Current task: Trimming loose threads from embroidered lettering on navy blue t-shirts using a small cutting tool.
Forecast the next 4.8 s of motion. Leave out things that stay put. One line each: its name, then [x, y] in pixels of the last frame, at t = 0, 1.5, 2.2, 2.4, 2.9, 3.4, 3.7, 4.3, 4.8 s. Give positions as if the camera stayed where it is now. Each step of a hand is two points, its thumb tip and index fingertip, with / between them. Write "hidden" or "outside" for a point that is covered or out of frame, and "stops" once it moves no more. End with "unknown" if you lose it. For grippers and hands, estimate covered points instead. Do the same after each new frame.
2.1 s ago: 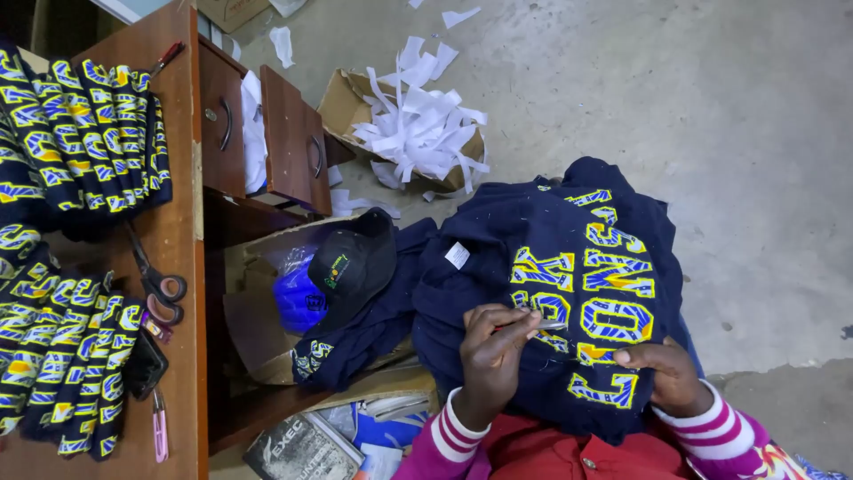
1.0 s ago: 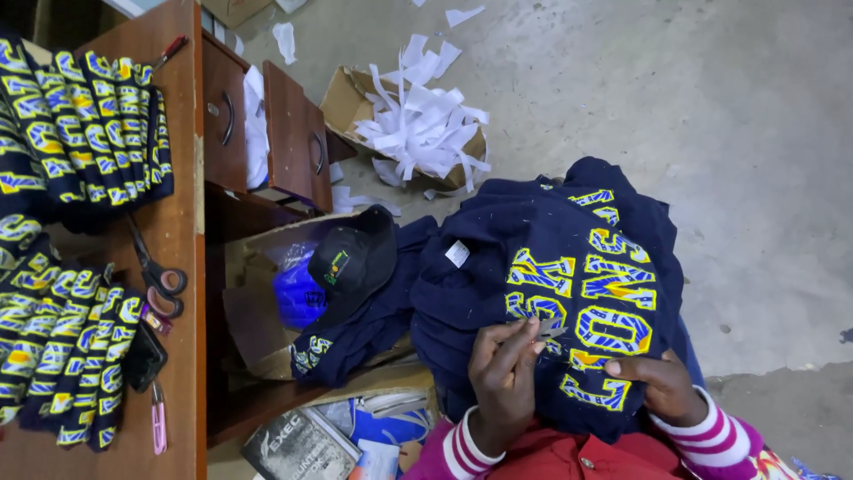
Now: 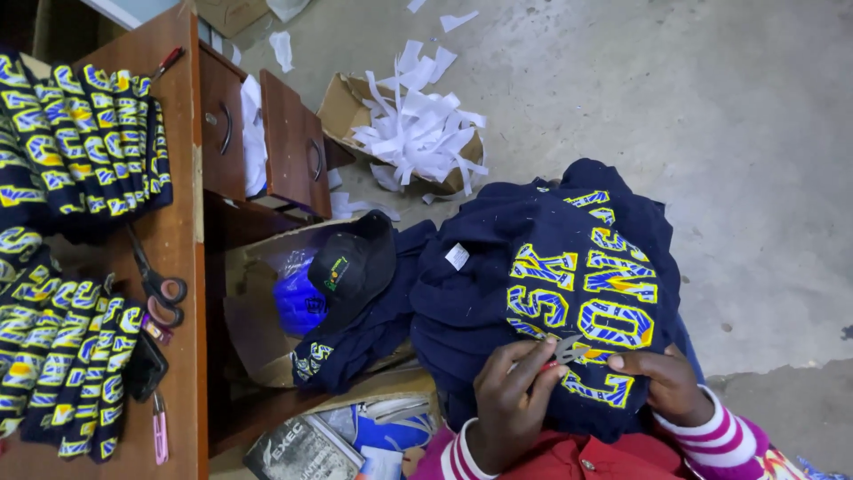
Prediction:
navy t-shirt with ISK LIONS lettering: [577, 299] [574, 305] [576, 294] [576, 288] [576, 293] [581, 289] [581, 280] [577, 281] [555, 279]
small red-handled thread snips: [560, 355] [551, 342] [546, 337] [535, 350] [550, 349] [557, 344] [549, 365] [563, 353] hidden
left hand: [560, 364]/[551, 339] [550, 356]/[540, 340] [539, 347]/[534, 332] [539, 357]/[525, 339] [548, 365]/[540, 348] [552, 360]/[547, 343] [555, 372]/[543, 358] [559, 362]/[557, 349] [587, 472]/[618, 477]
right hand: [609, 355]/[596, 322] [616, 382]/[608, 370] [619, 342]/[597, 317] [621, 362]/[618, 335] [616, 378]/[613, 349] [624, 363]/[621, 342] [619, 324]/[604, 305] [626, 339]/[615, 323] [583, 337]/[564, 308]

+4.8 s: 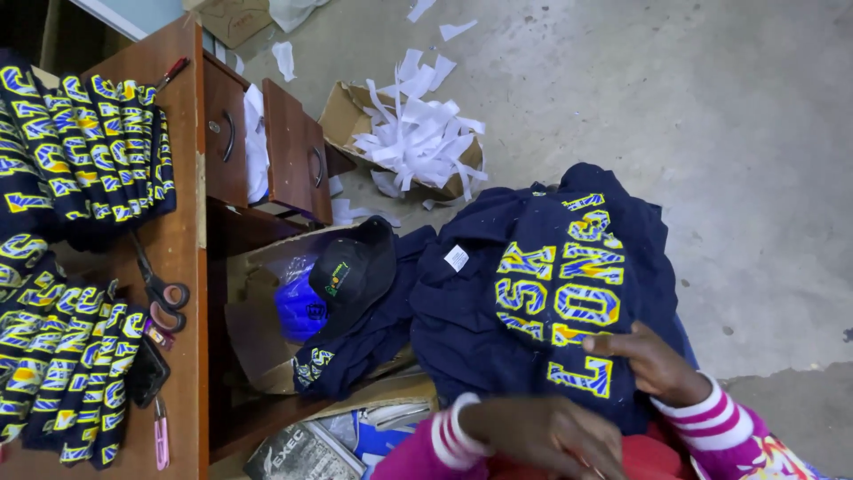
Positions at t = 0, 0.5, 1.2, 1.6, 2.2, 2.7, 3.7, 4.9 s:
navy t-shirt with ISK LIONS lettering: [552, 287] [548, 281] [568, 246] [560, 257] [595, 294] [607, 284] [603, 292] [593, 279]
small red-handled thread snips: hidden hidden hidden [463, 345] [644, 449] [515, 343] [564, 359] [531, 336]
left hand: [588, 479]/outside [498, 241]/[489, 217] [508, 336]/[507, 327] [489, 341]/[479, 358] [665, 471]/[628, 471] [538, 344]/[518, 304] [560, 370]/[554, 340] [564, 348]/[525, 297]
right hand: [581, 344]/[562, 315] [578, 355]/[551, 327] [622, 249]/[613, 218] [691, 285]/[683, 276] [613, 347]/[597, 305] [633, 358]/[632, 324] [629, 373]/[625, 348] [613, 339]/[591, 317]

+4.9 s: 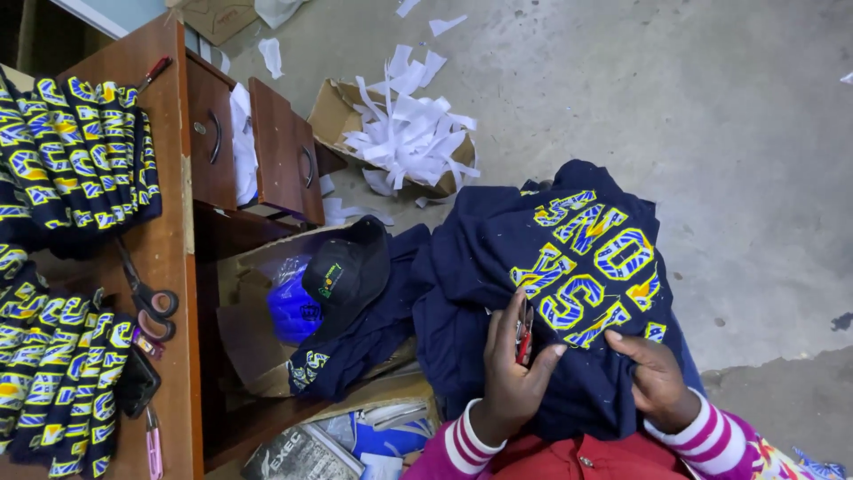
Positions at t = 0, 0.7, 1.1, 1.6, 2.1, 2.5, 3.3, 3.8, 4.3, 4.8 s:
small red-handled thread snips: [524, 333] [537, 355] [541, 353] [541, 354] [539, 363] [534, 362] [551, 380] [536, 363] [537, 360] [521, 370]
left hand: [558, 345]/[519, 293] [534, 366]/[531, 335] [535, 367]/[533, 337] [535, 366]/[533, 337] [540, 373]/[533, 340] [531, 370]/[529, 338] [548, 388]/[553, 359] [533, 373]/[527, 346] [534, 369]/[531, 346] [556, 389]/[525, 337]
right hand: [606, 333]/[584, 311] [613, 347]/[597, 315] [615, 351]/[594, 320] [615, 366]/[608, 346] [617, 351]/[598, 314] [615, 356]/[594, 318] [614, 361]/[594, 315] [616, 359]/[598, 305] [616, 359]/[596, 312] [617, 363]/[601, 341]

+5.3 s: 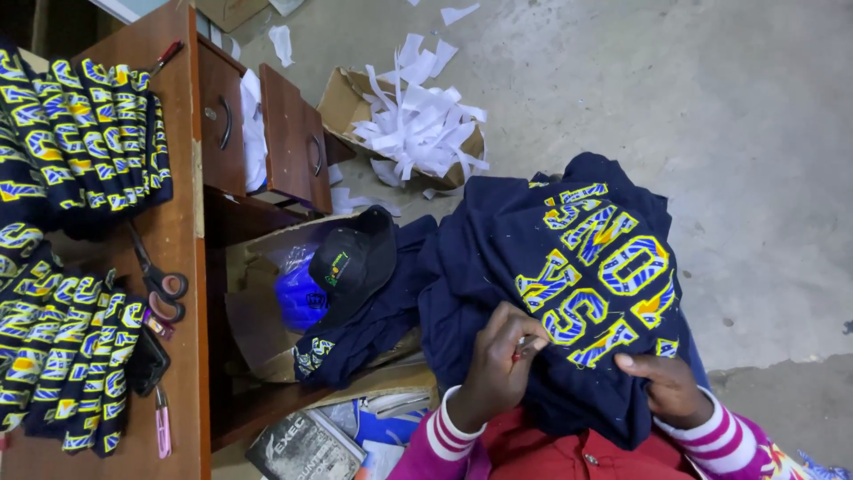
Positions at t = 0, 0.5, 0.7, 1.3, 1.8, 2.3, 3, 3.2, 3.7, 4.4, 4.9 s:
navy t-shirt with ISK LIONS lettering: [590, 283] [600, 280] [600, 277] [597, 276] [603, 266] [591, 277] [589, 271] [589, 270] [586, 267] [593, 261] [593, 269]
small red-handled thread snips: [520, 351] [545, 345] [544, 348] [548, 347] [558, 362] [561, 360] [563, 360] [559, 359] [541, 365] [527, 346] [559, 347]
left hand: [539, 337]/[543, 339] [540, 360]/[537, 331] [543, 364]/[534, 339] [541, 356]/[540, 341] [559, 374]/[552, 354] [555, 372]/[553, 356] [561, 373]/[555, 354] [556, 371]/[557, 356] [556, 374]/[550, 346] [551, 341]/[536, 306] [553, 358]/[549, 327]
right hand: [614, 353]/[594, 324] [624, 351]/[603, 317] [624, 349]/[606, 310] [622, 348]/[602, 315] [612, 329]/[607, 291] [615, 344]/[594, 316] [616, 377]/[610, 343] [610, 377]/[608, 341] [610, 373]/[591, 349] [603, 370]/[590, 338] [613, 365]/[596, 341]

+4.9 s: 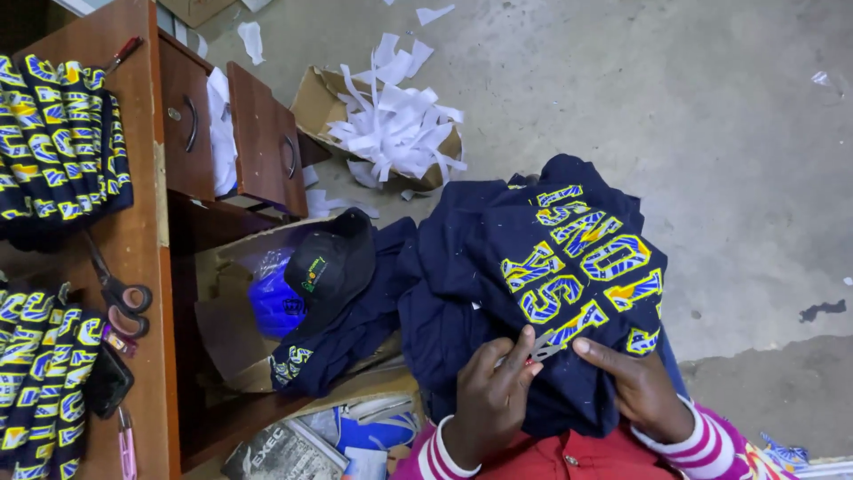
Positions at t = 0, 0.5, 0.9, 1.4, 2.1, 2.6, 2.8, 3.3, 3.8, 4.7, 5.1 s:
navy t-shirt with ISK LIONS lettering: [570, 271] [568, 276] [564, 279] [554, 287] [570, 309] stops
small red-handled thread snips: [538, 351] [546, 355] [538, 350] [534, 379] [511, 382] [445, 359] [514, 353] [528, 348] [547, 362] [519, 345] [534, 352]
left hand: [533, 361]/[528, 332] [534, 364]/[543, 339] [530, 360]/[529, 332] [570, 399]/[534, 334] [534, 375]/[558, 365] [468, 349]/[465, 318] [523, 363]/[513, 326] [522, 360]/[520, 339] [547, 377]/[546, 354] [519, 359]/[508, 329] [530, 365]/[523, 340]
right hand: [591, 366]/[575, 343] [580, 342]/[574, 296] [571, 353]/[565, 310] [641, 347]/[550, 326] [603, 351]/[596, 328] [605, 378]/[621, 333] [607, 378]/[622, 330] [602, 373]/[615, 336] [602, 378]/[619, 329] [616, 355]/[609, 334] [602, 379]/[620, 336]

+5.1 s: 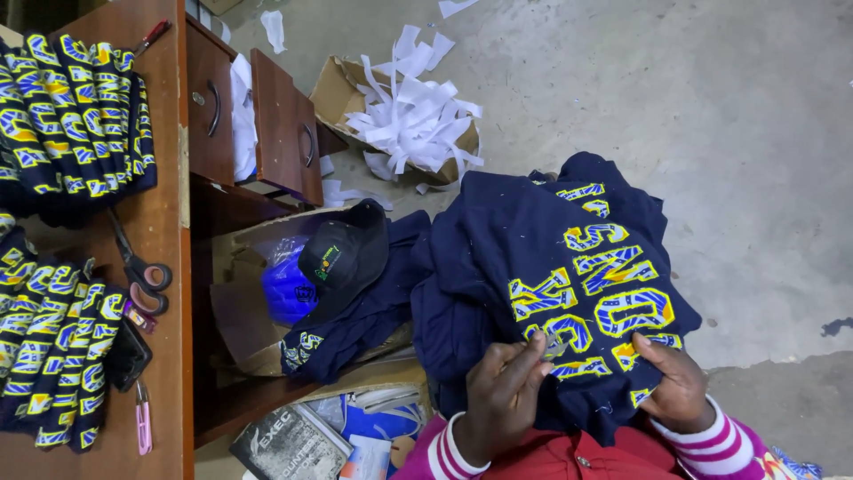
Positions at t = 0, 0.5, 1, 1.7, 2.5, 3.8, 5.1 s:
navy t-shirt with ISK LIONS lettering: [586, 307] [583, 287] [563, 288] [568, 292] [569, 296] [568, 300] [566, 303]
small red-handled thread snips: [548, 349] [540, 359] [525, 330] [526, 335] [537, 339] [545, 350] [542, 341]
left hand: [543, 362]/[538, 336] [544, 369]/[529, 340] [529, 350]/[513, 322] [528, 357]/[517, 328] [541, 358]/[527, 330] [543, 364]/[532, 337] [537, 358]/[532, 333]
right hand: [614, 381]/[636, 338] [595, 371]/[634, 326] [603, 322]/[562, 297] [605, 324]/[566, 299] [603, 334]/[580, 304] [608, 338]/[585, 300] [599, 352]/[575, 333]

